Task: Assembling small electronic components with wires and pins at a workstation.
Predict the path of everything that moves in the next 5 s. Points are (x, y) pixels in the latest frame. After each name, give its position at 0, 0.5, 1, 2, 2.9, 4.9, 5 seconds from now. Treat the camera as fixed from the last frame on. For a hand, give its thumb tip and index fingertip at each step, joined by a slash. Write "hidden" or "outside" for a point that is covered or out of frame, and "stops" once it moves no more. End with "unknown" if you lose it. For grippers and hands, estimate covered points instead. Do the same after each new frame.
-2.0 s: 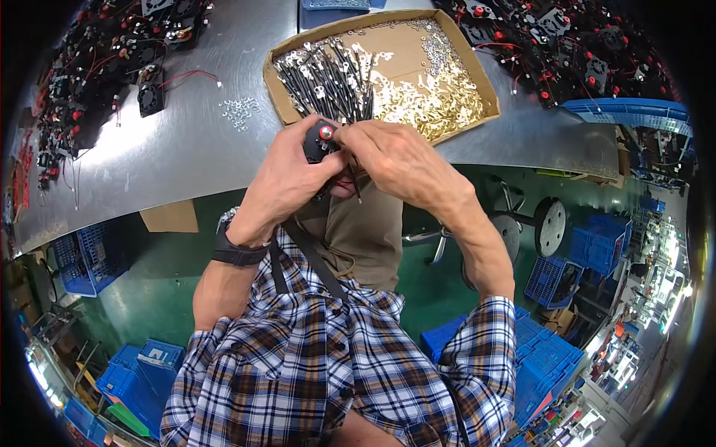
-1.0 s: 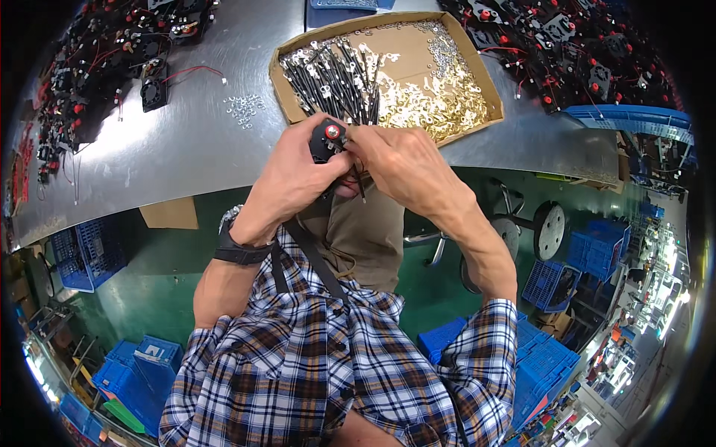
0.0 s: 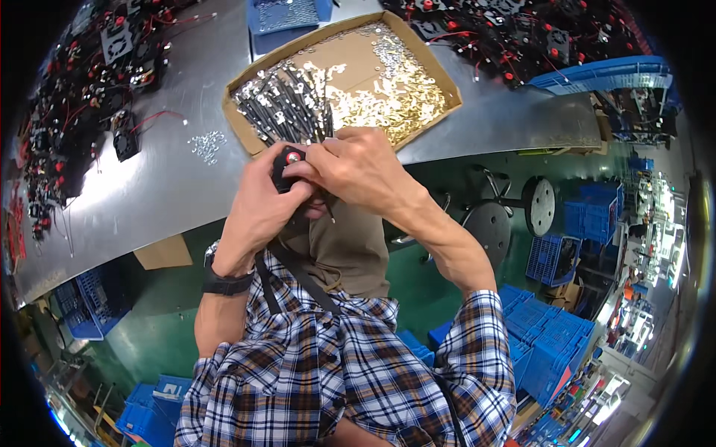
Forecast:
black fan module with red terminal: (290, 173) (293, 169) (294, 169) (295, 169) (297, 167) (238, 206) (237, 204)
left hand: (306, 181)/(310, 159) (314, 172)/(311, 156) (316, 174)/(313, 157) (317, 173)/(316, 157) (317, 169)/(319, 161) (236, 194)/(251, 180) (236, 193)/(251, 179)
right hand: (302, 171)/(313, 160) (379, 97)/(381, 95) (378, 103)/(374, 99) (357, 116)/(359, 110) (330, 151)/(306, 146) (230, 131)/(228, 126) (224, 130)/(220, 124)

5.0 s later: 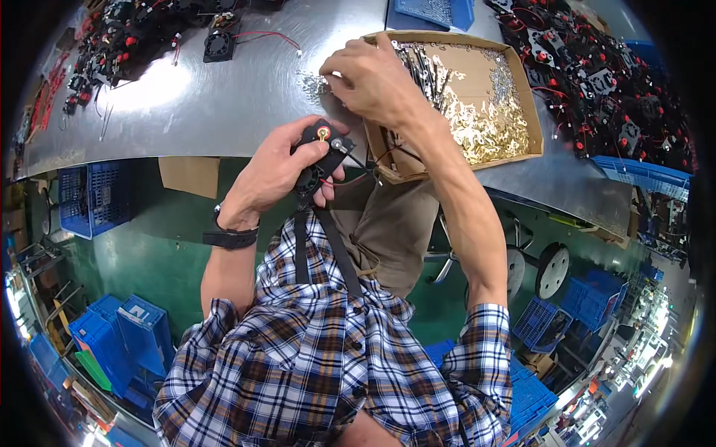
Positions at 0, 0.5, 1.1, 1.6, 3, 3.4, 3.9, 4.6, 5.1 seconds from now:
black fan module with red terminal: (321, 154) (326, 134) (346, 132) (404, 150) (397, 146) (395, 142) (397, 147) (391, 141) hidden
small brass terminal tab: (322, 137) hidden hidden (410, 136) hidden hidden hidden hidden hidden
left hand: (328, 142)/(343, 136) (340, 128)/(349, 128) (359, 134)/(365, 125) (415, 143)/(427, 143) (412, 146)/(416, 143) (412, 143)/(417, 143) (413, 154)/(417, 150) (408, 145)/(412, 141) outside
right hand: (333, 79)/(329, 73) (344, 119)/(348, 118) (363, 121)/(366, 118) (484, 88)/(486, 88) (417, 135)/(417, 134) (418, 143)/(414, 130) (419, 147)/(425, 143) (409, 173)/(418, 128) (542, 82)/(547, 75)

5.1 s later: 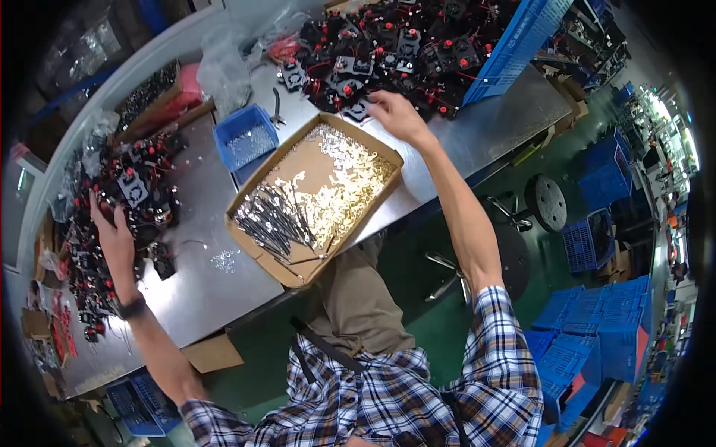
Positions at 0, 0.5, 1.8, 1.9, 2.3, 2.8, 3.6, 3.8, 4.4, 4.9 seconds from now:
black fan module with red terminal: hidden (372, 69) (266, 273) (264, 267) (269, 261) (251, 285) (251, 305) (250, 304) (245, 296) (248, 289)
short black wire with ring lug: hidden hidden hidden hidden (287, 250) (279, 275) (270, 309) (270, 308) (266, 300) (275, 297)
left hand: (119, 208)/(100, 192) (194, 270)/(185, 256) (275, 268)/(267, 246) (274, 263)/(263, 238) (282, 254)/(268, 230) (261, 276)/(254, 263) (258, 297)/(256, 289) (257, 295)/(256, 287) (252, 287)/(251, 280) (259, 282)/(257, 274)
right hand: (366, 108)/(368, 96) (371, 72)/(369, 65) (300, 188)/(304, 189) (302, 204)/(305, 204) (296, 251)/(297, 247) (290, 266)/(286, 260) (243, 255)/(245, 252) (243, 258)/(246, 256) (234, 246)/(238, 245) (253, 277)/(256, 269)

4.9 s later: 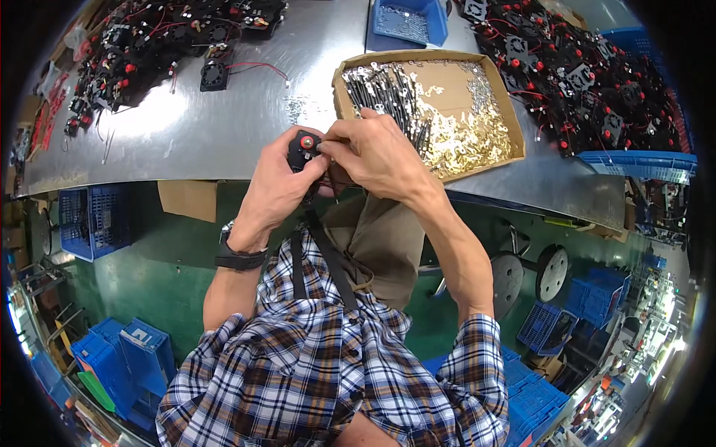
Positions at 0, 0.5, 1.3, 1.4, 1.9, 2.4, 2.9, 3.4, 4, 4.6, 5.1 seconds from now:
black fan module with red terminal: (307, 155) (369, 147) (373, 153) (375, 151) (372, 149) (373, 151) (373, 151) (378, 154) (375, 151) (384, 151) (377, 150)
short black wire with ring lug: (332, 183) (387, 175) (390, 178) (391, 179) (394, 183) (395, 184) (394, 187) (393, 184) stops
left hand: (327, 156)/(328, 145) (387, 150)/(390, 139) (396, 155)/(396, 146) stops
right hand: (326, 146)/(332, 140) (441, 107)/(439, 100) (464, 86)/(469, 88) (445, 102)/(445, 102) (395, 138)/(399, 145) (403, 156)/(393, 139) (393, 152)/(401, 141) (449, 124)/(451, 124) (442, 113)/(442, 110) stops

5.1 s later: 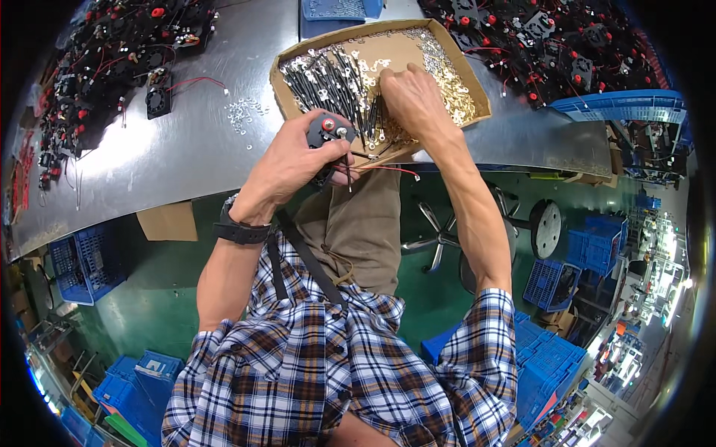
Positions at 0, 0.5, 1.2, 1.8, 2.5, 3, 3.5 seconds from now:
black fan module with red terminal: (329, 137) (322, 146) (305, 176) (249, 214) (261, 189) (338, 146) (335, 144)
short black wire with ring lug: (348, 165) (336, 183) (316, 204) (263, 235) (274, 215) (346, 175) (343, 172)
small brass terminal tab: hidden hidden hidden (249, 201) (262, 175) (334, 134) (329, 132)
left hand: (348, 142)/(351, 129) (347, 155)/(351, 143) (324, 173)/(340, 157) (260, 215)/(276, 199) (278, 189)/(292, 172) (345, 145)/(361, 136) (341, 144)/(358, 135)
right hand: (391, 83)/(394, 85) (349, 139)/(338, 127) (349, 162)/(330, 153) (274, 150)/(271, 141) (373, 75)/(378, 73) (419, 44)/(420, 43) (411, 38)/(417, 39)

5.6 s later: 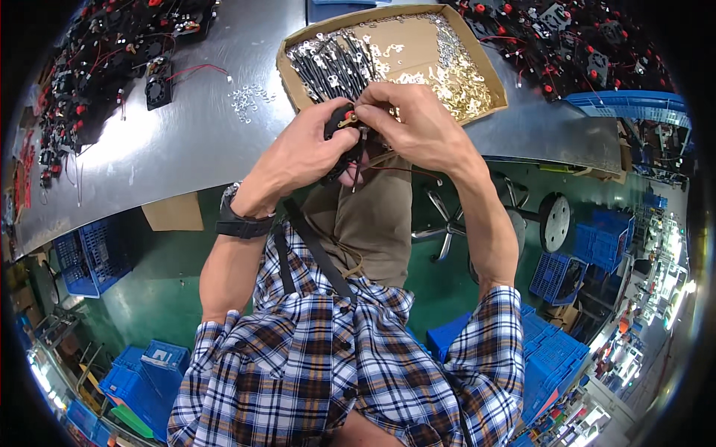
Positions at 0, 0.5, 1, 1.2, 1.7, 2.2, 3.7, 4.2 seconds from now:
left hand: (357, 132)/(366, 125) (356, 131)/(365, 122) (353, 130)/(358, 113) (350, 131)/(363, 117) (354, 130)/(359, 120) (349, 129)/(353, 116) (356, 129)/(360, 127) (360, 135)/(362, 134)
right hand: (362, 111)/(365, 109) (362, 116)/(360, 114) (369, 119)/(360, 107) (377, 122)/(352, 106) (359, 111)/(363, 109) (360, 111)/(363, 110) (374, 126)/(366, 111) (366, 122)/(374, 118)

